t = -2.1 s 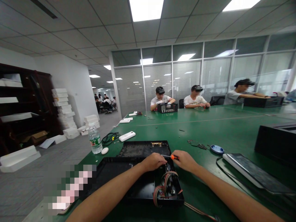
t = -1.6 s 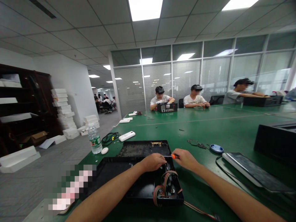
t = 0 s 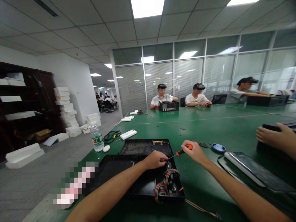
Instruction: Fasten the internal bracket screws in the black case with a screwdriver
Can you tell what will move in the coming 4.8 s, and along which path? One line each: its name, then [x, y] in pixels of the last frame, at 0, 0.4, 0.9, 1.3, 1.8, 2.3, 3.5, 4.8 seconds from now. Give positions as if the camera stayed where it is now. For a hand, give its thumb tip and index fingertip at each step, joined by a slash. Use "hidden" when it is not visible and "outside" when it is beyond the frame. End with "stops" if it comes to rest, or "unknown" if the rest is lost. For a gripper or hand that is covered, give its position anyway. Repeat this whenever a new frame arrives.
orange and black screwdriver: [179, 152] [177, 150] [169, 149] [170, 149] [177, 143] [181, 178] hidden [170, 158]
black case with colored wires: [136, 178] [136, 178] [136, 178] [136, 178] [136, 178] [137, 177] hidden [139, 151]
black cover panel with brass bracket: [146, 147] [146, 147] [146, 147] [146, 147] [146, 147] [147, 148] [140, 153] [138, 181]
left hand: [165, 164]/[170, 163] [165, 164]/[169, 161] [165, 164]/[169, 157] [165, 164]/[169, 154] [161, 160]/[164, 159] [143, 155]/[144, 156] [139, 169]/[137, 167] [131, 161]/[134, 158]
right hand: [182, 147]/[184, 151] [176, 142]/[182, 149] [164, 142]/[170, 141] [167, 143]/[171, 142] [183, 143]/[178, 142] [173, 178]/[179, 180] unknown

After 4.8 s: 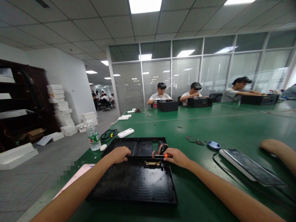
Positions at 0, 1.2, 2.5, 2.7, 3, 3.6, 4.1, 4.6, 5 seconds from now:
orange and black screwdriver: [167, 156] [168, 151] [173, 149] [173, 149] [172, 148] [182, 151] [176, 153] stops
left hand: [128, 160]/[131, 157] [153, 162]/[153, 163] [168, 167]/[167, 169] [168, 167]/[167, 168] [167, 169]/[168, 170] [169, 169]/[169, 164] stops
right hand: [165, 159]/[165, 156] [168, 153]/[168, 155] [171, 151]/[175, 154] [170, 151]/[174, 155] [172, 151]/[172, 149] [180, 139]/[182, 144] [177, 145]/[179, 149] [175, 144]/[177, 149] [174, 144]/[177, 149]

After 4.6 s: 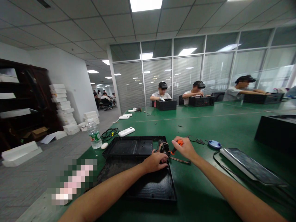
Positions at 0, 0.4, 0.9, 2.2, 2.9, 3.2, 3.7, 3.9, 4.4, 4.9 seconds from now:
orange and black screwdriver: [174, 150] [174, 150] [174, 150] [172, 150] [169, 150] [170, 150] [169, 149] [169, 150] [177, 150] [185, 142]
left hand: [167, 166]/[168, 161] [167, 166]/[168, 163] [167, 166]/[168, 164] [166, 166]/[167, 164] [167, 167]/[165, 163] [167, 167]/[165, 162] [166, 168]/[165, 162] [166, 168]/[164, 163] [165, 168]/[166, 160] [156, 174]/[159, 172]
right hand: [173, 142]/[175, 147] [172, 142]/[175, 147] [173, 142]/[175, 147] [171, 143]/[172, 148] [166, 145]/[172, 145] [168, 143]/[173, 144] [167, 147]/[167, 142] [167, 149]/[166, 142] [182, 148]/[180, 147] [181, 149]/[183, 152]

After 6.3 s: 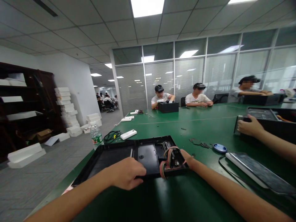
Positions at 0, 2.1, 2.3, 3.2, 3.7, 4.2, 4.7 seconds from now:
orange and black screwdriver: hidden [174, 157] [174, 158] [174, 156] [178, 147] stops
black case with colored wires: [136, 160] [136, 181] stops
right hand: [172, 160]/[169, 158] [170, 157]/[173, 160] [170, 157]/[173, 160] [172, 156]/[174, 159] [175, 148]/[178, 150] [177, 150]/[179, 153] [177, 152]/[177, 152]

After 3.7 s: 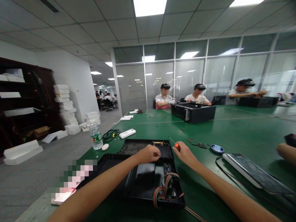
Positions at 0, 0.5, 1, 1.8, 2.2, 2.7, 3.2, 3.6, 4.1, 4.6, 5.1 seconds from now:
orange and black screwdriver: [177, 146] [178, 146] [177, 147] [182, 150] [178, 152] [176, 153] [170, 150] [169, 150] [170, 152] [172, 154] [189, 139]
left hand: [158, 158]/[159, 159] [166, 165]/[167, 164] [167, 164]/[169, 166] [164, 164]/[168, 166] [164, 165]/[167, 163] [164, 165]/[168, 165] [164, 165]/[167, 165] [164, 166]/[168, 163] [164, 166]/[169, 160] [164, 166]/[169, 160] [148, 168]/[148, 167]
right hand: [174, 148]/[176, 149] [176, 149]/[177, 152] [175, 151]/[176, 151] [183, 140]/[183, 145] [180, 145]/[181, 149] [178, 147]/[179, 151] [169, 141]/[176, 146] [166, 145]/[171, 143] [168, 148]/[173, 148] [173, 154]/[174, 154] [182, 141]/[185, 146]

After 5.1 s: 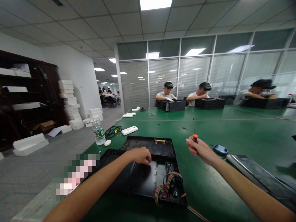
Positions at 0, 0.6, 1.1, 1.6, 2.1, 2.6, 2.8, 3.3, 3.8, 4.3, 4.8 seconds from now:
orange and black screwdriver: [195, 138] [189, 220] [189, 211] [182, 179] [178, 159] [173, 155] [171, 156] [177, 151] stops
black case with colored wires: [138, 176] [140, 175] [139, 174] [142, 143] [142, 148] stops
black cover panel with brass bracket: [148, 146] [152, 146] [150, 140] [143, 161] [145, 182] [140, 176] stops
left hand: [151, 166]/[151, 165] [148, 152]/[145, 155] [146, 149]/[147, 148] [141, 178]/[136, 177] [143, 208]/[139, 197] [134, 158]/[134, 155] [133, 157]/[134, 154] [163, 168]/[164, 165] [166, 169]/[164, 167] [165, 162]/[165, 163] [173, 166]/[173, 164]
right hand: [188, 141]/[191, 146] [176, 213]/[182, 208] [179, 200]/[185, 198] [175, 158]/[175, 157] [174, 160]/[172, 157] [171, 158]/[170, 156] [170, 156]/[169, 154] [174, 151]/[176, 153] [175, 152]/[177, 154] [175, 152]/[178, 155] [179, 152]/[179, 153]

